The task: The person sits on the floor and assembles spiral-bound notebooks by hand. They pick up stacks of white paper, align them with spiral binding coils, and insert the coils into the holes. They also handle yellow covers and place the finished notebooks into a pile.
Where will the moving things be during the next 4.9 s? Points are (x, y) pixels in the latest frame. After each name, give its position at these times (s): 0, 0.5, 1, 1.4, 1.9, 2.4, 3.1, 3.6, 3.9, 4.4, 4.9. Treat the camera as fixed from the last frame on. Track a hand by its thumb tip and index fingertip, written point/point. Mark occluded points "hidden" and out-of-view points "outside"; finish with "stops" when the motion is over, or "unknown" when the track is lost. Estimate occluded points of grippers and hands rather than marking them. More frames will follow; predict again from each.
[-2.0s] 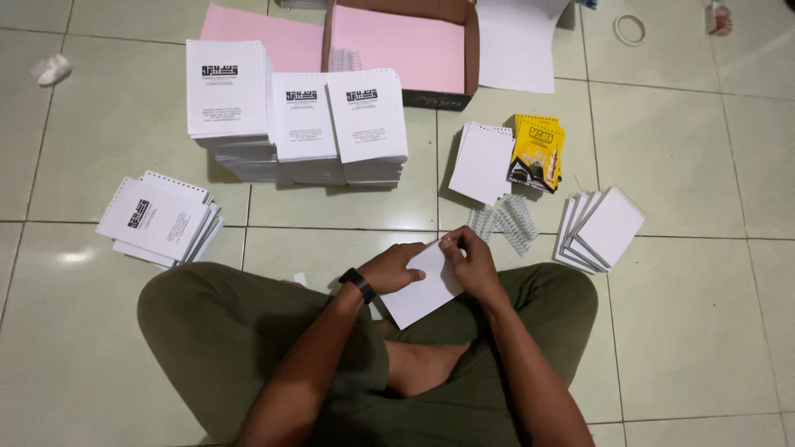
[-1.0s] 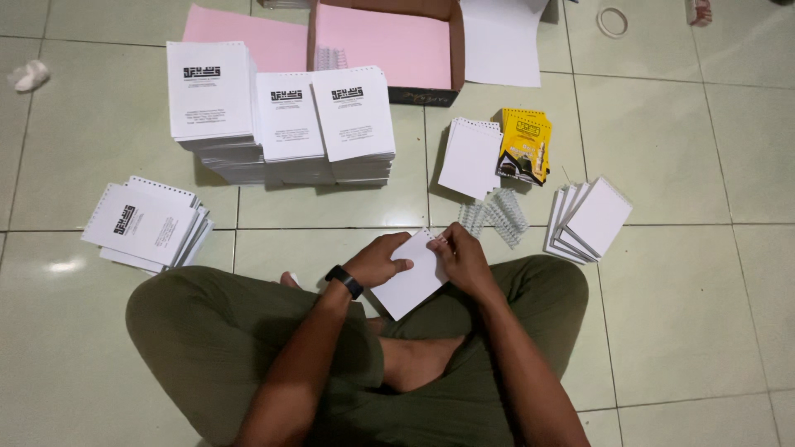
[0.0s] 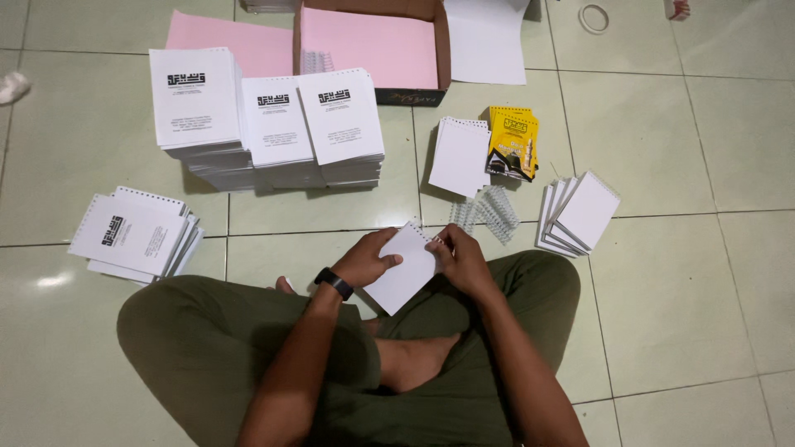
white punched notebook: (400, 269) (398, 265) (402, 268) (402, 268) (404, 269) (405, 273) (409, 279) (411, 281) (408, 283) (400, 278) (397, 272)
white wire binding coil: (425, 235) (423, 232) (425, 233) (425, 234) (426, 237) (430, 235) (433, 239) (438, 245) (434, 248) (430, 247) (425, 244)
left hand: (406, 256)/(402, 230) (399, 256)/(400, 238) (403, 257)/(405, 238) (403, 256)/(405, 235) (406, 257)/(409, 235) (405, 261)/(406, 242) (411, 270)/(415, 248) (413, 271)/(414, 243) (410, 273)/(412, 244) (399, 267)/(407, 242) (394, 262)/(405, 238)
right hand: (431, 244)/(436, 245) (437, 242)/(439, 246) (441, 242)/(440, 246) (436, 244)/(438, 243) (435, 244)/(437, 240) (428, 240)/(428, 232) (425, 251)/(431, 231) (423, 260)/(428, 244) (421, 260)/(428, 253) (424, 255)/(426, 247) (427, 263)/(431, 255)

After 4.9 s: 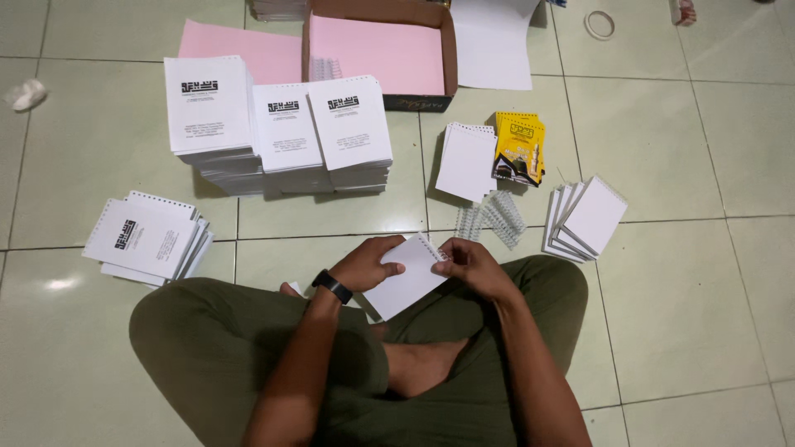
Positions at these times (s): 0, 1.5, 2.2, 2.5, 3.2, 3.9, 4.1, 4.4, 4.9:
white punched notebook: (404, 277) (421, 275) (422, 255) (419, 238) (421, 225) (439, 234) (537, 222) (629, 203) (607, 200)
pile of white spiral notebooks: (581, 221) (581, 221) (581, 221) (581, 221) (581, 221) (581, 221) (581, 221) (581, 221) (600, 226)
white wire binding coil: (432, 248) (445, 244) (443, 233) (431, 221) (420, 223) (437, 195) (543, 181) (642, 169) (609, 178)
left hand: (401, 267)/(411, 243) (418, 270)/(417, 243) (410, 254)/(415, 240) (407, 239)/(408, 229) (396, 232)/(401, 222) (430, 243)/(423, 234) (525, 228)/(509, 195) (613, 206)/(599, 182) (609, 201)/(574, 181)
right hand: (434, 268)/(438, 260) (431, 246)/(435, 238) (440, 244)/(450, 238) (442, 238)/(447, 234) (431, 236)/(431, 229) (458, 247)/(461, 229) (551, 240)/(559, 228) (643, 217)/(651, 212) (605, 208)/(612, 201)

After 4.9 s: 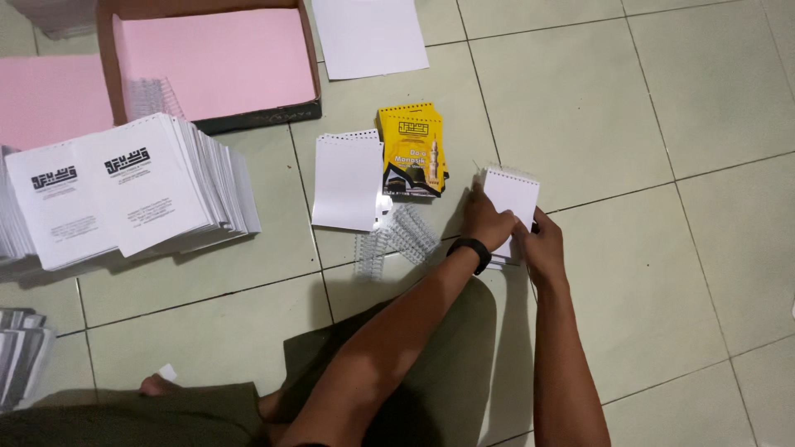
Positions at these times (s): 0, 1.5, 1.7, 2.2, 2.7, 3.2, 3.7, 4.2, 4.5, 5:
white punched notebook: (509, 209) (524, 230) (522, 241) (518, 248) (499, 225) stops
pile of white spiral notebooks: (504, 242) (529, 209) (528, 210) (514, 242) (493, 219) stops
block of punched pages with black logo: outside outside outside outside outside outside outside (217, 271) (285, 253) (285, 255)
left hand: (510, 211)/(474, 184) (502, 229)/(510, 177) (529, 231)/(501, 182) (494, 273)/(484, 243) outside outside outside (125, 332)/(105, 304) (205, 297)/(202, 280) (211, 293)/(209, 276)
right hand: (512, 215)/(524, 200) (507, 240)/(531, 222) (524, 248)/(549, 226) (515, 250)/(544, 236) (215, 292)/(225, 254) outside outside (190, 326)/(170, 300) (274, 283)/(271, 269) (269, 279)/(268, 272)

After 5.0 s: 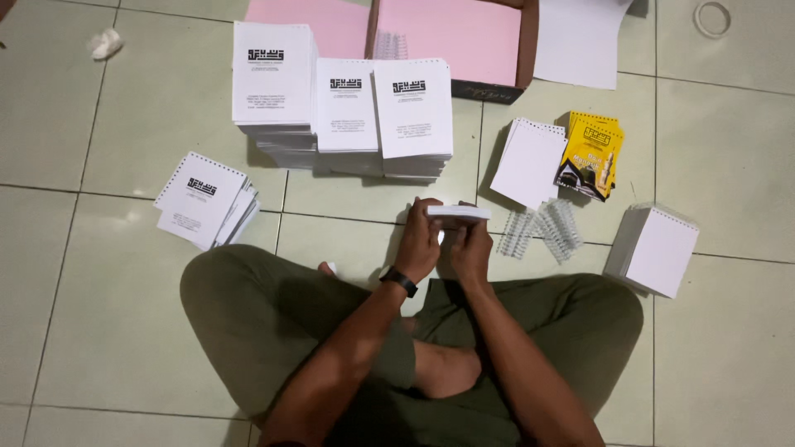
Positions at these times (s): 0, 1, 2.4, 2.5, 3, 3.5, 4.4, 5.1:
block of punched pages with black logo: (457, 215) (454, 242) (455, 239) (454, 237) (462, 234) (469, 239) (461, 242) (444, 270)
yellow printed cover: (588, 156) (588, 156) (588, 156) (588, 156) (588, 156) (589, 159) (593, 159) (458, 228)
left hand: (436, 218)/(439, 204) (442, 239)/(439, 226) (445, 238)/(438, 221) (444, 237)/(438, 221) (448, 231)/(446, 217) (454, 235)/(451, 224) (449, 235)/(446, 221) (437, 230)/(444, 219)
right hand: (465, 226)/(467, 220) (460, 250)/(467, 251) (462, 249)/(469, 245) (465, 250)/(471, 247) (549, 213)/(566, 179) (602, 189)/(594, 188) (609, 193)/(609, 202) (454, 271)/(453, 253)

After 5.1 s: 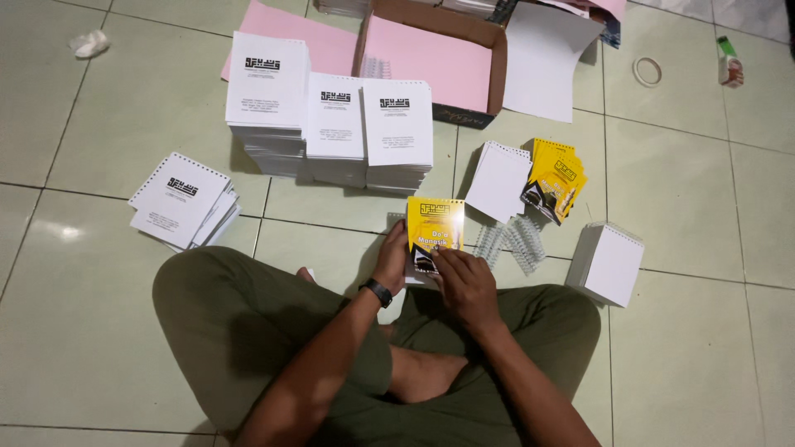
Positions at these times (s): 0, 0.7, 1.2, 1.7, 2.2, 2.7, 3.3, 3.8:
block of punched pages with black logo: (425, 267) (428, 246) (427, 242) (425, 245) (422, 242) (427, 218) (425, 218) (425, 225)
yellow printed cover: (435, 236) (428, 239) (427, 237) (425, 240) (405, 204) hidden hidden hidden
plain white cover sheet: (497, 181) (497, 181) (503, 174) (501, 176) (424, 238) (426, 225) stops
left hand: (416, 234)/(423, 224) (424, 231)/(424, 223) (420, 228)/(421, 218) (417, 231)/(416, 220) (416, 223)/(402, 210) (413, 219)/(409, 204) (410, 222)/(400, 191) (415, 223)/(402, 205)
right hand: (433, 271)/(432, 254) (466, 242)/(469, 221) (498, 205)/(495, 196) (497, 208)/(492, 201) (413, 286)/(416, 262) (435, 231)/(438, 217) (429, 229)/(433, 221) (432, 244)/(439, 236)

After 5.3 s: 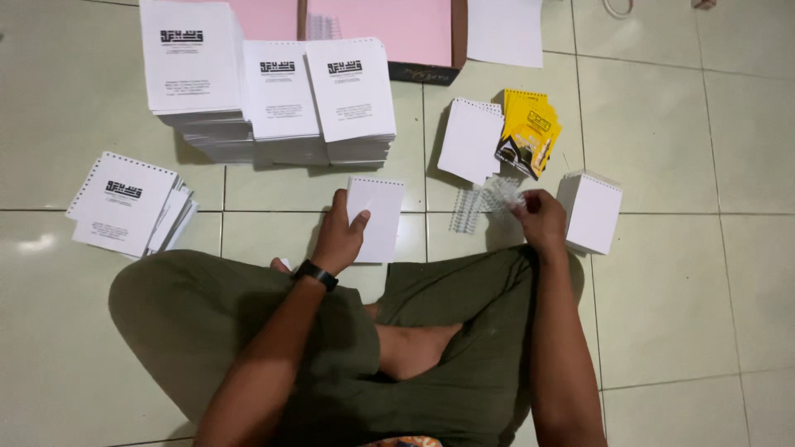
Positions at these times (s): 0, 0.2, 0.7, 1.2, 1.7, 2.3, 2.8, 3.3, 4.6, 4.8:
block of punched pages with black logo: (374, 221) (373, 222) (367, 217) (367, 214) (348, 204) (351, 205) (337, 202) (383, 238) (391, 257) (391, 261)
plain white cover sheet: (374, 221) (373, 222) (367, 217) (367, 214) (348, 204) (351, 205) (337, 202) (383, 238) (391, 257) (391, 261)
white wire binding coil: (502, 195) (505, 195) (473, 212) (471, 210) (423, 234) (403, 240) (450, 218) (441, 218) (423, 221) (424, 224)
white wire binding coil: hidden hidden hidden (441, 206) (367, 214) stops
left hand: (365, 213)/(357, 200) (365, 214)/(357, 202) (356, 210)/(349, 198) (356, 208)/(349, 198) (339, 200)/(329, 187) (341, 201)/(331, 187) (329, 199)/(317, 188) (378, 228)/(372, 205) (388, 245)/(390, 215) (390, 249)/(393, 224)
right hand: (513, 205)/(526, 196) (512, 201)/(521, 193) (464, 215)/(478, 209) (467, 209)/(467, 205) (408, 258)/(441, 214) (416, 246)/(406, 231) (432, 218)/(445, 204) (439, 222)/(456, 213) (422, 224)/(432, 220) (419, 230)/(431, 225)

